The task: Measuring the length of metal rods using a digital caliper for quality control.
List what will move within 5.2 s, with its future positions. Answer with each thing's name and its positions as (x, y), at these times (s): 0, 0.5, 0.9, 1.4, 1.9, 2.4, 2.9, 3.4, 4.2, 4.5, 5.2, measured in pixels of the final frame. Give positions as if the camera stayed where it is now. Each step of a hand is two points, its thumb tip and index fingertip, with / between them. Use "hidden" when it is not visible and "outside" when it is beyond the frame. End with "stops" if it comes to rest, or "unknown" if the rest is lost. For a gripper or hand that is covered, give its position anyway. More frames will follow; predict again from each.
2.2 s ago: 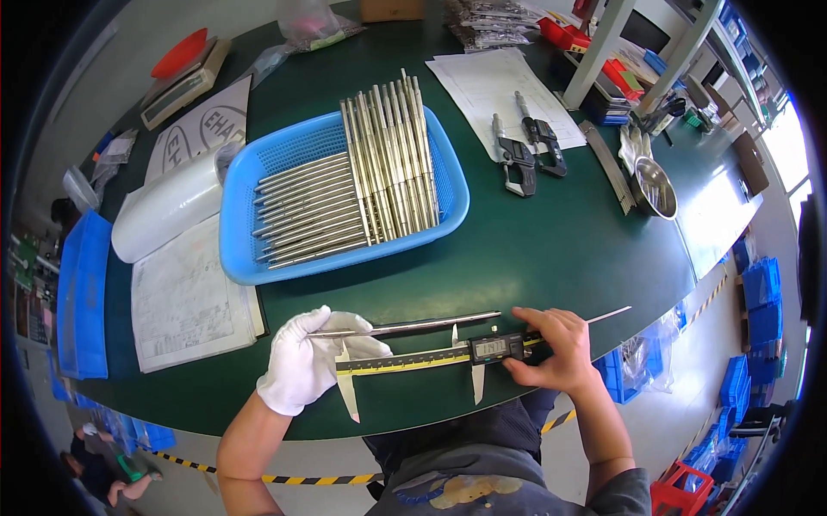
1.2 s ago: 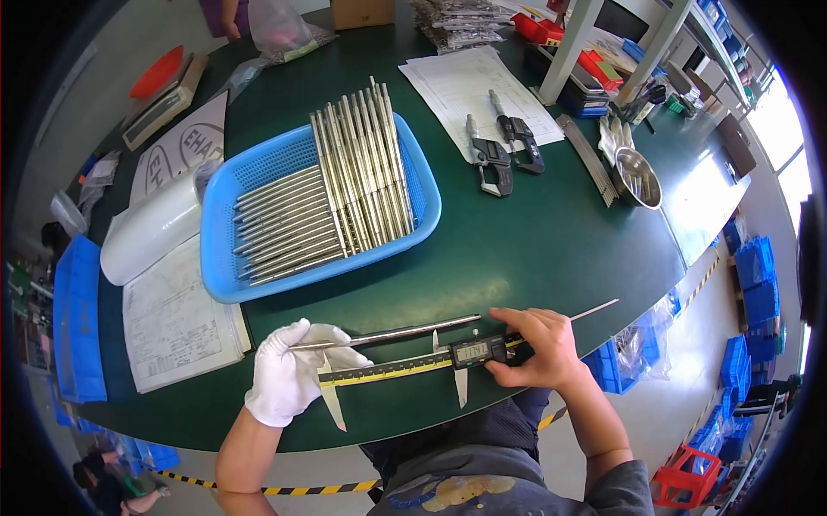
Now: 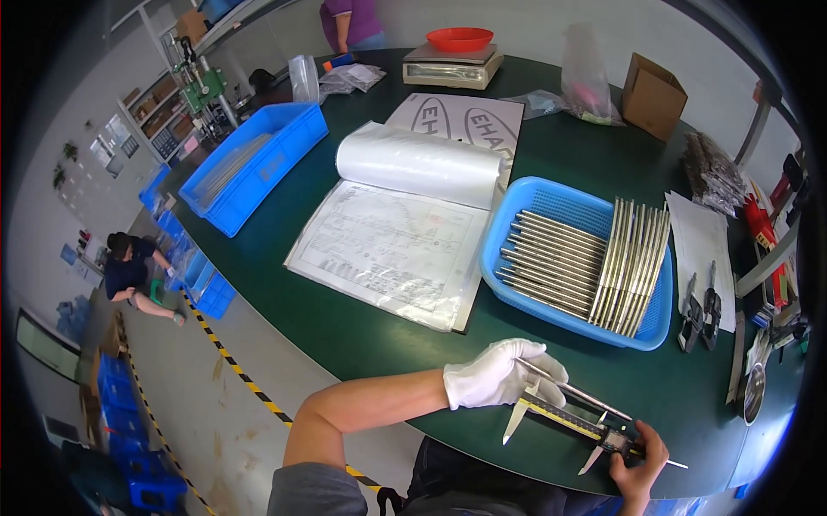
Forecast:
digital caliper: (588, 428) (588, 426) (589, 428) (589, 429) (589, 428) (584, 430) (570, 431) (574, 441) (691, 322) (682, 337) (671, 344)
steel rod: (578, 392) (577, 392) (576, 393) (576, 392) (577, 392) (573, 394) (563, 391) (565, 390) (504, 256) (506, 259) (509, 266)
left hand: (542, 346)/(563, 379) (544, 345)/(562, 378) (543, 346)/(563, 380) (544, 346)/(561, 380) (542, 345)/(562, 380) (538, 346)/(559, 379) (523, 341)/(542, 378) (522, 342)/(540, 375) (486, 286)/(488, 283) (571, 248)/(553, 242) (602, 177)/(587, 215)
right hand: (613, 459)/(641, 426) (613, 458)/(639, 427) (613, 458)/(640, 429) (612, 459)/(639, 429) (611, 460)/(638, 428) (609, 459)/(636, 430) (600, 456)/(627, 425) (593, 470)/(630, 440) (685, 366)/(706, 371) (679, 377)/(704, 379) (671, 381)/(699, 379)

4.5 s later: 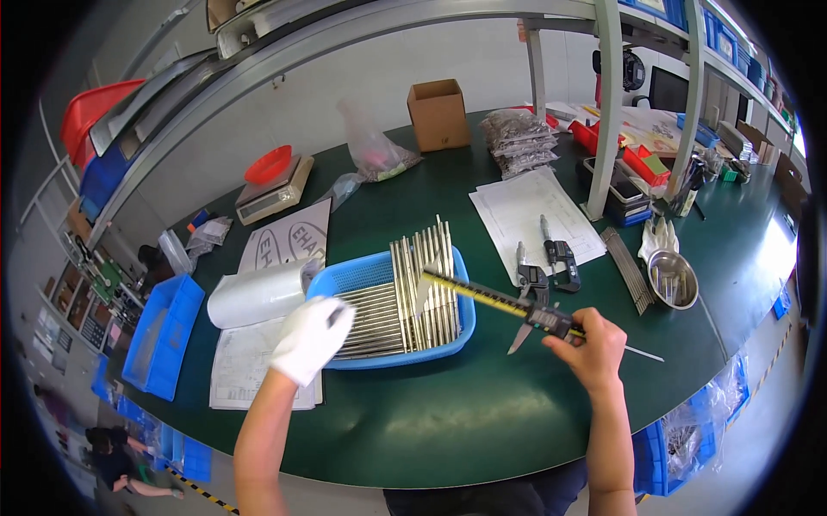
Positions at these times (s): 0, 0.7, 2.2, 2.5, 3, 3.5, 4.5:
digital caliper: (519, 308) (509, 322) (516, 456) (518, 455) (513, 455) (514, 455) (498, 454)
steel rod: hidden (371, 305) (457, 421) (455, 417) (454, 417) (454, 416) (458, 424)
left hand: (351, 311)/(345, 312) (351, 243)/(355, 278) (390, 391)/(440, 418) (389, 390)/(438, 417) (391, 391)/(435, 419) (390, 392)/(436, 416) (386, 394)/(418, 423)
right hand: (544, 339)/(576, 323) (537, 348)/(568, 327) (545, 474)/(591, 447) (543, 473)/(591, 446) (541, 472)/(589, 445) (540, 473)/(590, 445) (539, 461)/(576, 441)

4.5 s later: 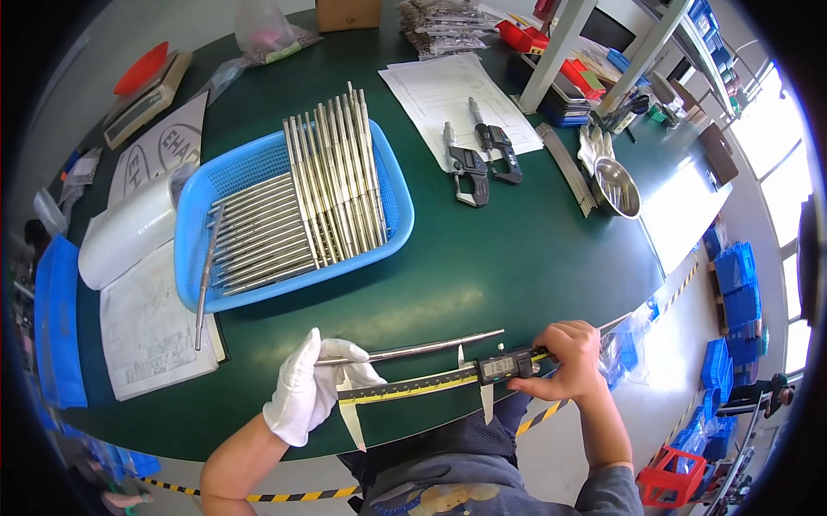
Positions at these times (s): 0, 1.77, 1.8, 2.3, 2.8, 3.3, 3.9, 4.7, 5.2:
steel rod: (408, 350) (396, 349) (395, 350) (423, 343) (424, 343) (416, 349) (419, 350) (416, 353) (412, 355)
right hand: (510, 379)/(545, 353) (520, 384)/(534, 353) (520, 382)/(531, 352) (525, 385)/(540, 353) (524, 385)/(535, 348) (526, 386)/(533, 354) stops

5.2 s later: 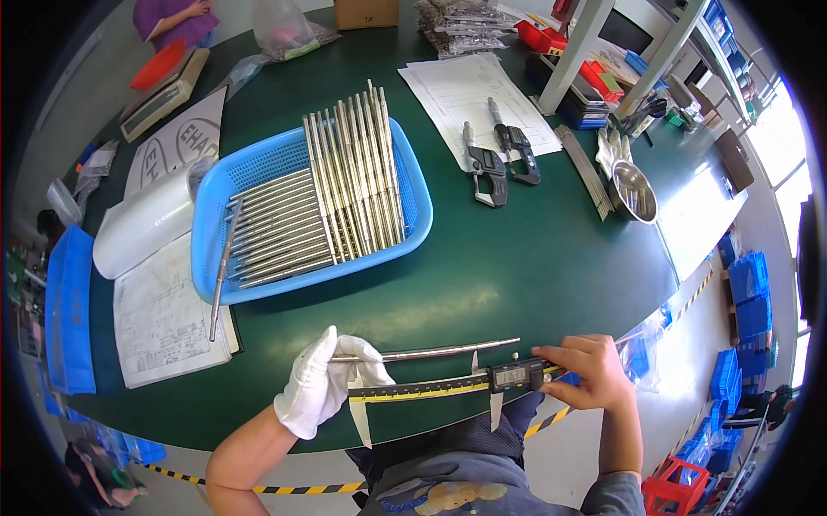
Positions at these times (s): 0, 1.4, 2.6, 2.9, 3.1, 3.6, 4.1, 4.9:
digital caliper: (470, 382) (473, 375) (579, 231) (576, 243) (562, 241) (549, 245) (552, 247) (525, 366)
steel rod: (424, 353) (424, 347) (209, 261) (227, 268) (213, 271) stops
steel rod: hidden hidden hidden hidden hidden hidden (273, 211) (414, 343)
left hand: (325, 321)/(369, 358) (332, 320)/(380, 349) (197, 288)/(204, 290) (217, 295)/(218, 285) (210, 308)/(206, 291) (312, 148)/(305, 165) (251, 134)/(271, 199) (340, 310)/(411, 331)
right hand: (542, 388)/(541, 352) (539, 382)/(543, 349) (591, 294)/(601, 290) (587, 300)/(597, 294) (585, 303)/(597, 299) (571, 306)/(585, 302) (573, 305)/(589, 298) (576, 384)/(595, 355)

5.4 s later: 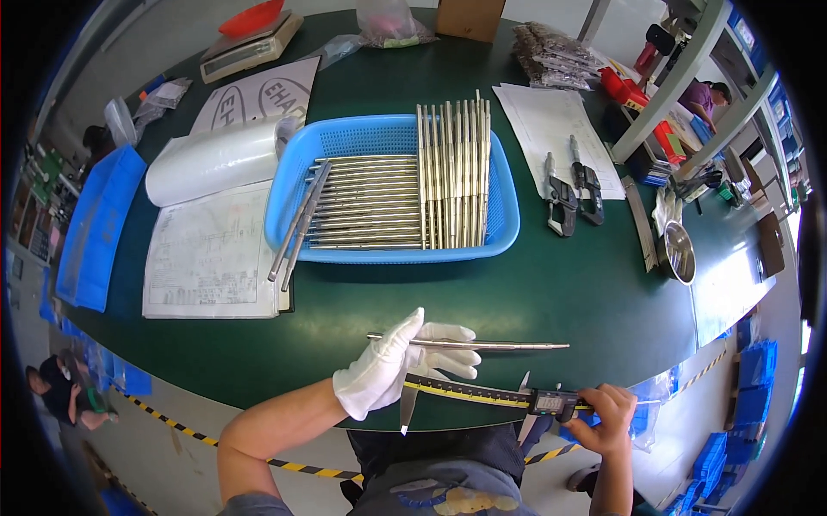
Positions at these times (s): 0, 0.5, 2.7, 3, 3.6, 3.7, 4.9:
digital caliper: (514, 400) (513, 396) hidden hidden (538, 370) (537, 384) (518, 389)
steel rod: (470, 344) (470, 345) hidden hidden (474, 326) (476, 332) (473, 341)
left hand: (420, 304)/(470, 337) (420, 304)/(469, 338) (444, 258)/(500, 286) (451, 265)/(498, 291) (429, 291)/(480, 319) (429, 299)/(479, 327) (426, 302)/(473, 337)

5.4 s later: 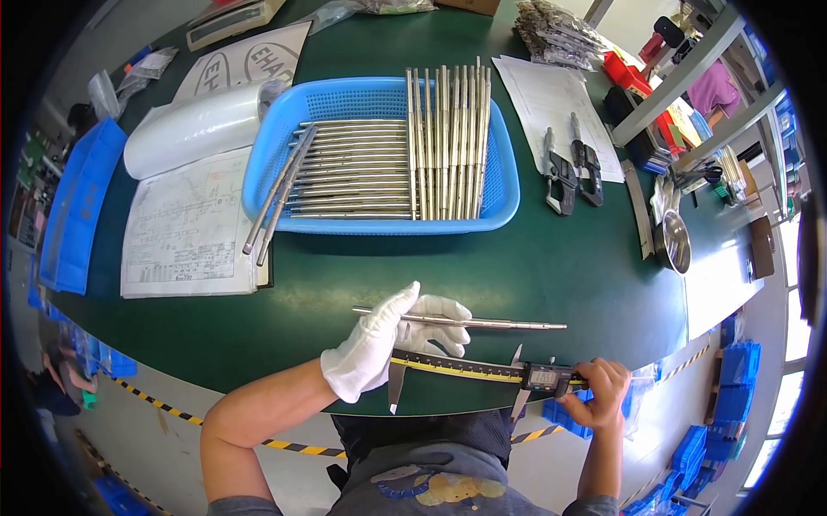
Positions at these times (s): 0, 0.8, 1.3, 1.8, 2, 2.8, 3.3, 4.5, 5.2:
left hand: (415, 280)/(464, 317) (404, 278)/(455, 325) (404, 277)/(454, 325) (396, 278)/(447, 325) (406, 278)/(457, 325) (409, 282)/(456, 331) (406, 281)/(448, 330) (400, 278)/(450, 324) (400, 277)/(443, 332)

